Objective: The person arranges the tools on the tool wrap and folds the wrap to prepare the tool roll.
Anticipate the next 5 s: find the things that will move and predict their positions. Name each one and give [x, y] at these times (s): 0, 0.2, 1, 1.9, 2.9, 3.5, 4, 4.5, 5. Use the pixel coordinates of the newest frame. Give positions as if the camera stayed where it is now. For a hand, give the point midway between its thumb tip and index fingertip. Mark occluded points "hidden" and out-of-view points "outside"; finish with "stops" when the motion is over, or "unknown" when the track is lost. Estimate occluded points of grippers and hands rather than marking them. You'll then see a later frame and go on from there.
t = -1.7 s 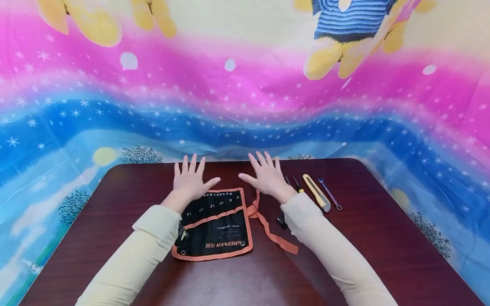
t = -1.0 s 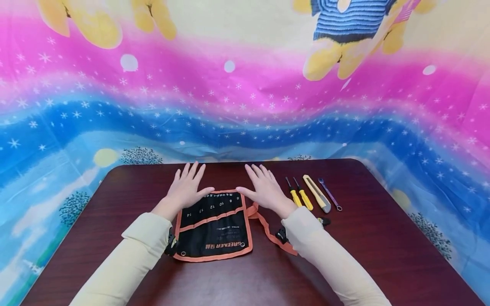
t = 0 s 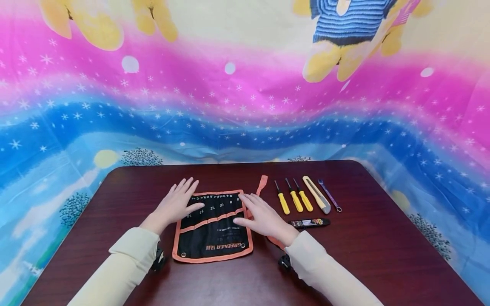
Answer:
left hand: [202, 193] [199, 196] [198, 210] [194, 217] [190, 223] [190, 229] [191, 234] [196, 234] unknown
right hand: [239, 208] [237, 216] [239, 240] [240, 239] [236, 233] [241, 230] [244, 222] stops

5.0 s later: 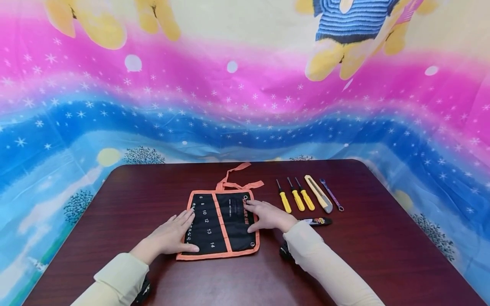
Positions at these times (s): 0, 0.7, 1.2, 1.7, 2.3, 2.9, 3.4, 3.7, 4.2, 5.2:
flat black blade case with label: [313, 222] [313, 222] [313, 222] [313, 222] [313, 222] [313, 222] [312, 223] [311, 223] [305, 217] [272, 225]
right hand: [247, 218] [249, 207] [267, 198] [288, 199] [309, 206] [319, 220] [319, 223] [319, 225] [313, 219] [279, 226]

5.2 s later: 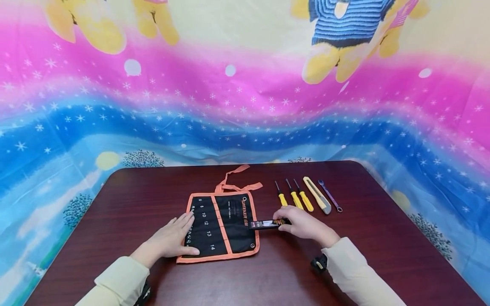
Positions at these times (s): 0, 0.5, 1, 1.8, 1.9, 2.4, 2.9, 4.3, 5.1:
flat black blade case with label: [270, 224] [259, 234] [252, 238] [251, 239] [250, 240] [251, 239] [253, 239] [251, 242] [248, 243]
right hand: [278, 227] [269, 235] [262, 242] [259, 244] [259, 244] [260, 243] [262, 242] [262, 246] [256, 245]

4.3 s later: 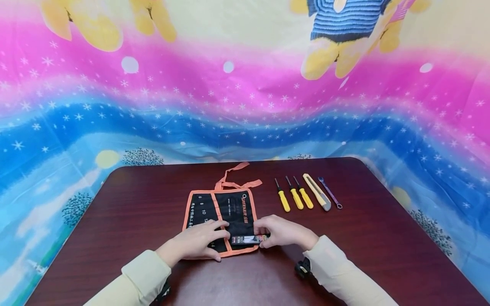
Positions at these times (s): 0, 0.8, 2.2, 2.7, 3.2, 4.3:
flat black blade case with label: [250, 240] [247, 240] [238, 242] [235, 242] stops
left hand: [230, 251] [227, 244] [206, 230] [199, 236] [200, 238] unknown
right hand: [261, 244] [256, 242] [245, 243] [248, 242] [241, 245] [229, 244]

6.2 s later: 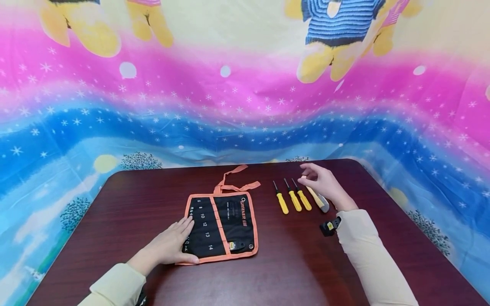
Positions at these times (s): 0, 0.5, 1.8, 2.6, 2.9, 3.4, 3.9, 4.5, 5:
pale yellow utility knife: [315, 195] [315, 195] [314, 192] [316, 192] [317, 188] [309, 177] [293, 175] [272, 188] [261, 204]
right hand: [302, 173] [315, 183] [319, 202] [323, 200] [324, 195] [319, 186] [304, 183] [285, 194] [275, 209]

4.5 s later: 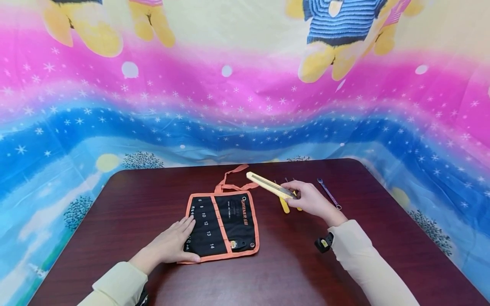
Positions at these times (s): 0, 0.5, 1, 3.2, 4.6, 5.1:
pale yellow utility knife: [273, 187] [262, 203] [253, 218] [245, 227] [231, 231] [231, 231]
right hand: [286, 194] [276, 208] [267, 222] [260, 226] [237, 233] [237, 233]

